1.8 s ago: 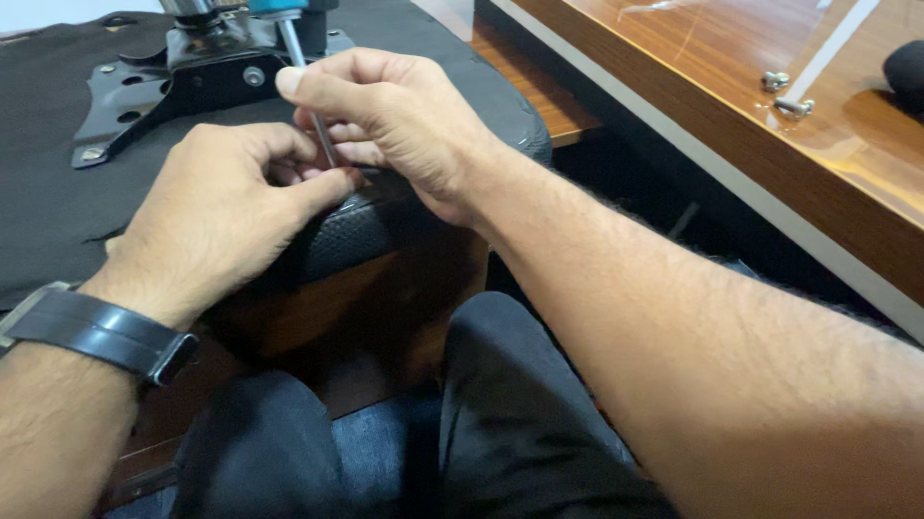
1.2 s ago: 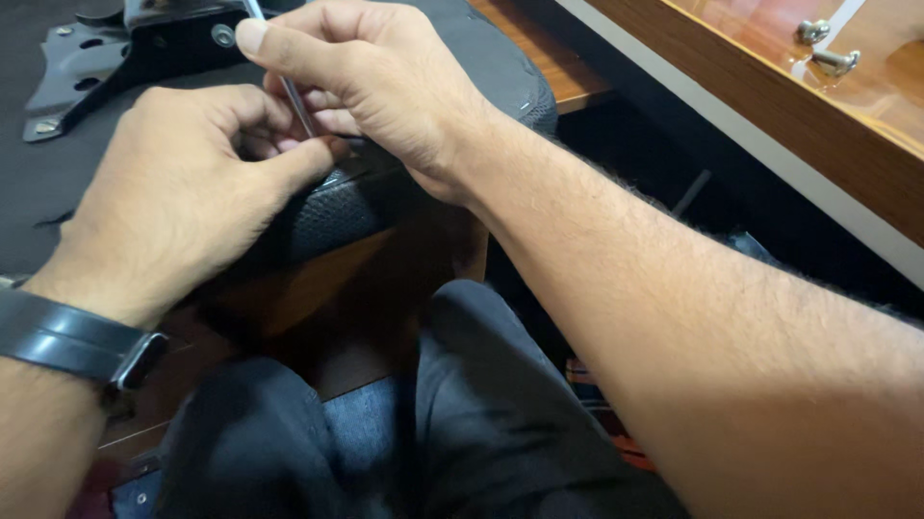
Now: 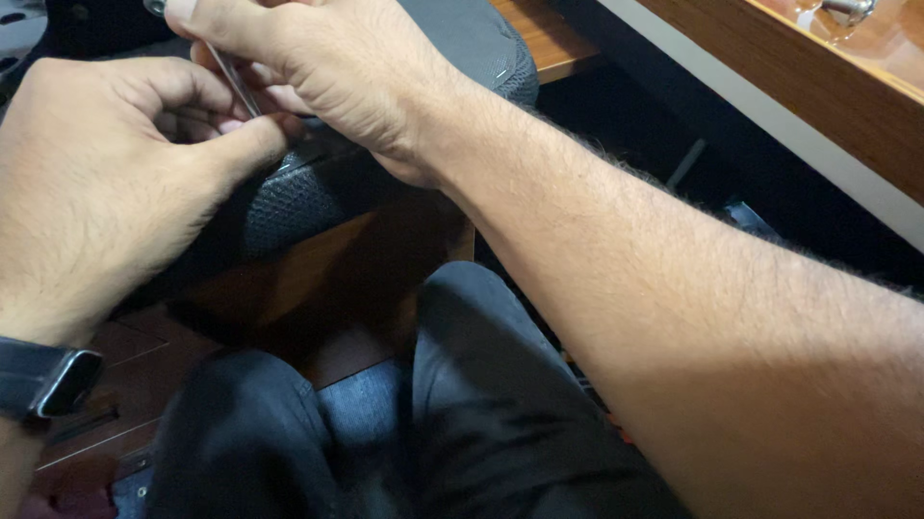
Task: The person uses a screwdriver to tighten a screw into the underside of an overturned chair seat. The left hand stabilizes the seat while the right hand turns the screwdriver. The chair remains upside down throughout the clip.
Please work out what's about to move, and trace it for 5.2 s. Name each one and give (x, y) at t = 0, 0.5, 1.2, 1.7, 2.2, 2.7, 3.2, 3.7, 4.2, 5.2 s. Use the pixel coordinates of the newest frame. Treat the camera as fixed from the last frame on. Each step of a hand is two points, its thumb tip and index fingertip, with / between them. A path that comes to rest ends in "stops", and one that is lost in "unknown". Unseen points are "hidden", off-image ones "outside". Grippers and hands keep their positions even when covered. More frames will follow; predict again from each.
blue-handled screwdriver: (224, 65) (239, 85) (188, 2) outside outside outside outside outside outside outside
left hand: (282, 126)/(244, 132) (275, 130)/(247, 150) (266, 133)/(245, 152) (263, 133)/(247, 142) (261, 135)/(234, 148) (263, 138)/(240, 161) (270, 136)/(238, 154) (262, 129)/(236, 144) (279, 127)/(240, 157) (264, 124)/(249, 143)
right hand: (194, 31)/(220, 85) (174, 35)/(227, 90) (172, 41)/(234, 98) (166, 22)/(191, 83) (169, 19)/(193, 80) (161, 40)/(205, 102) (181, 22)/(231, 100) (193, 27)/(188, 77) (159, 45)/(184, 69) (187, 5)/(184, 60)

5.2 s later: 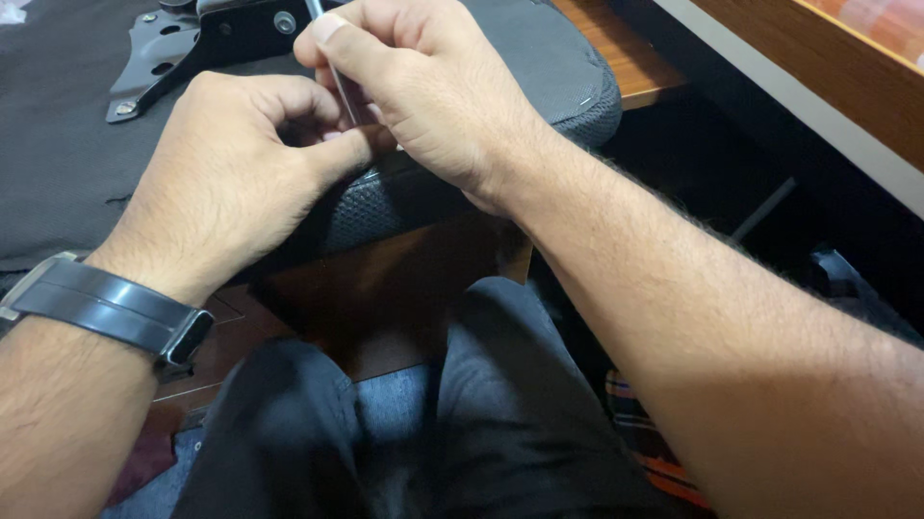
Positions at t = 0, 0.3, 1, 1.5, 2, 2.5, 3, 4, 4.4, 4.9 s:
right hand: (322, 31)/(309, 77) (319, 57)/(335, 55) (311, 45)/(325, 50) (330, 25)/(314, 54) (313, 33)/(318, 65) (305, 41)/(322, 68) (301, 37)/(311, 84) (305, 34)/(320, 86) (329, 28)/(295, 45) (287, 43)/(308, 76)

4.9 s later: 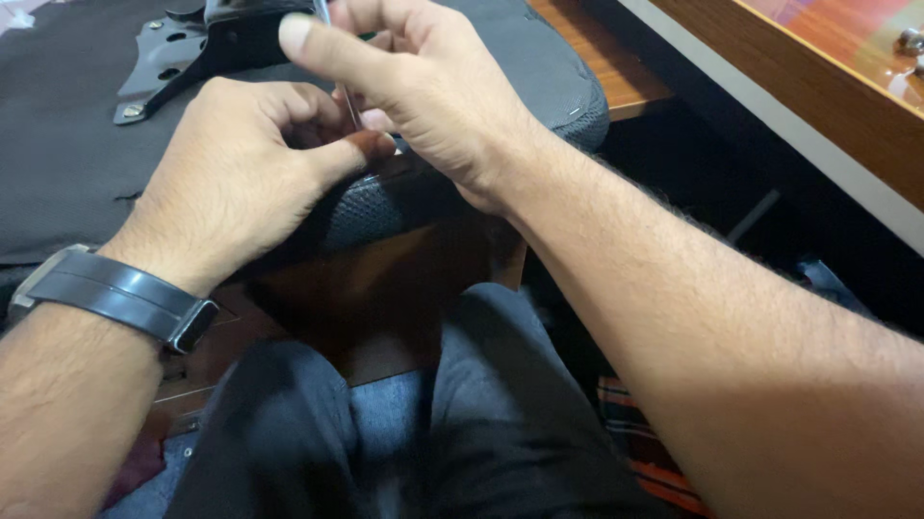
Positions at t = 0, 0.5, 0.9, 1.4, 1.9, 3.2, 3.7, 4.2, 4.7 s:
blue-handled screwdriver: (321, 9) outside outside (290, 3) (290, 4) outside outside (319, 10) (305, 7)
left hand: (383, 137)/(355, 150) (378, 144)/(367, 146) (379, 150)/(363, 172) (380, 147)/(348, 167) (376, 140)/(353, 156) (373, 160)/(378, 152) (379, 148)/(383, 152) (375, 153)/(374, 157) (387, 134)/(398, 128)
right hand: (304, 49)/(322, 80) (325, 54)/(352, 63) (327, 32)/(312, 67) (311, 67)/(332, 79) (301, 53)/(324, 71) (334, 40)/(320, 69) (337, 31)/(313, 58) (328, 27)/(312, 61) (308, 48)/(321, 79)

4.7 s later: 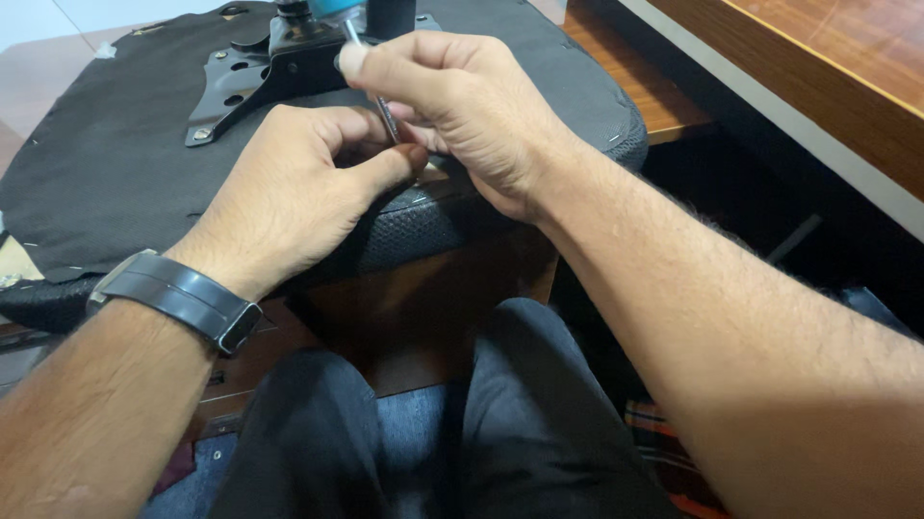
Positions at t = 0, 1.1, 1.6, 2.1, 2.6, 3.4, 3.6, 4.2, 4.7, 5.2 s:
blue-handled screwdriver: (351, 32) (361, 28) (357, 23) (348, 23) (363, 24) (361, 21) (367, 16) (372, 19) (377, 26) (370, 19)
left hand: (422, 148)/(431, 142) (415, 160)/(416, 152) (418, 154)/(416, 151) (403, 154)/(404, 152) (409, 162)/(386, 171) (426, 165)/(401, 163) (419, 160)/(402, 153) (426, 164)/(401, 167) (427, 164)/(404, 163) (422, 158)/(404, 164)
right hand: (352, 69)/(362, 97) (361, 64)/(388, 77) (364, 55)/(384, 87) (354, 62)/(357, 86) (362, 60)/(375, 71) (371, 61)/(369, 69) (373, 51)/(371, 83) (378, 54)/(369, 77) (374, 60)/(366, 67) (379, 41)/(370, 75)

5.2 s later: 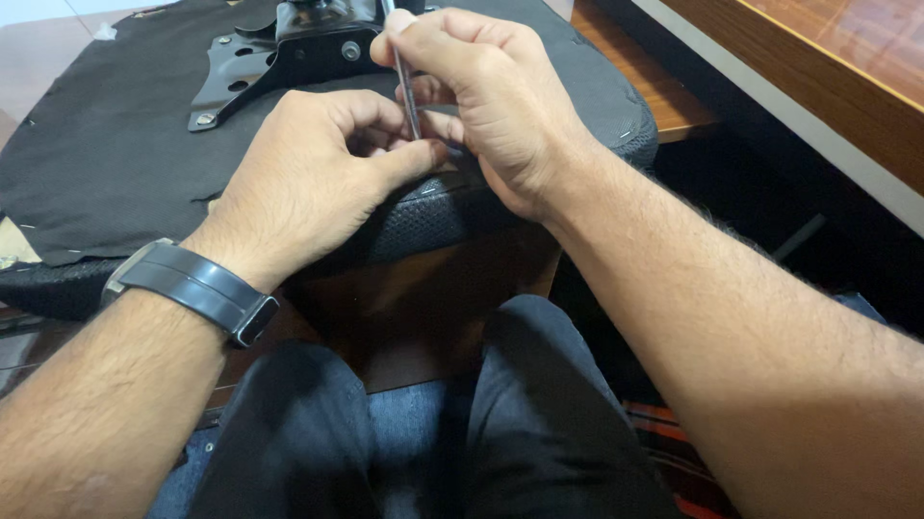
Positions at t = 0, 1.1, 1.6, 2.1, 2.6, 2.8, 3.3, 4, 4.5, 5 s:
blue-handled screwdriver: (390, 10) (386, 12) (386, 20) (394, 17) (396, 25) (380, 18) (382, 20) (382, 26) (374, 21) (371, 21)
right hand: (399, 33)/(387, 67) (390, 40)/(391, 64) (390, 41)/(389, 68) (394, 44)/(373, 59) (408, 30)/(365, 51) (380, 55)/(365, 63) (387, 51)/(368, 56) (369, 68)/(386, 78) (377, 53)/(378, 66) (375, 60)/(373, 68)

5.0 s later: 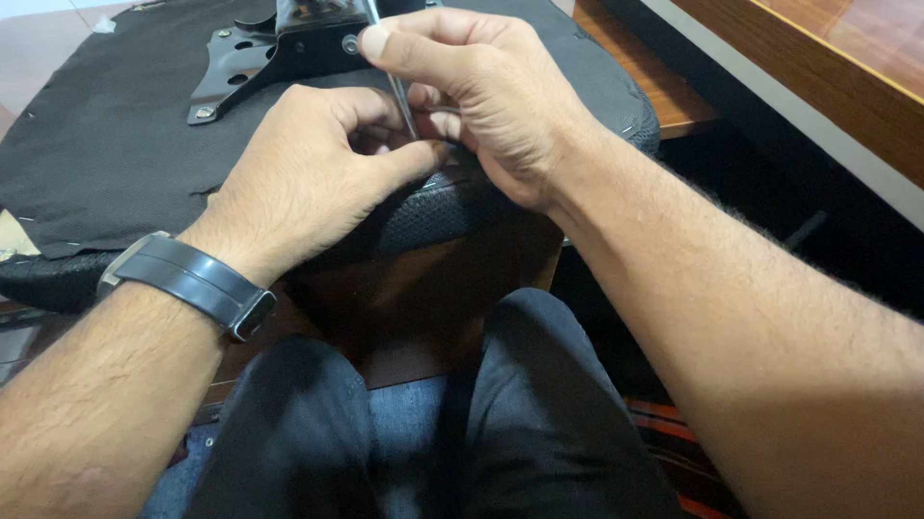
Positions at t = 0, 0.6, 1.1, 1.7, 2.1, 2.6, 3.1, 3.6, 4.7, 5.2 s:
blue-handled screwdriver: (372, 13) (387, 14) (382, 9) (385, 4) (370, 9) (388, 14) (385, 10) (393, 6) stops
left hand: (434, 156)/(405, 162) (442, 155)/(426, 148) (437, 159)/(420, 157) stops
right hand: (376, 53)/(374, 61) (377, 53)/(384, 72) (392, 47)/(376, 60) (388, 34)/(366, 52) (372, 50)/(394, 63) (388, 28)/(385, 72) (397, 31)/(380, 64) (396, 44)/(375, 59) (403, 34)/(385, 61) (406, 45)/(385, 60)

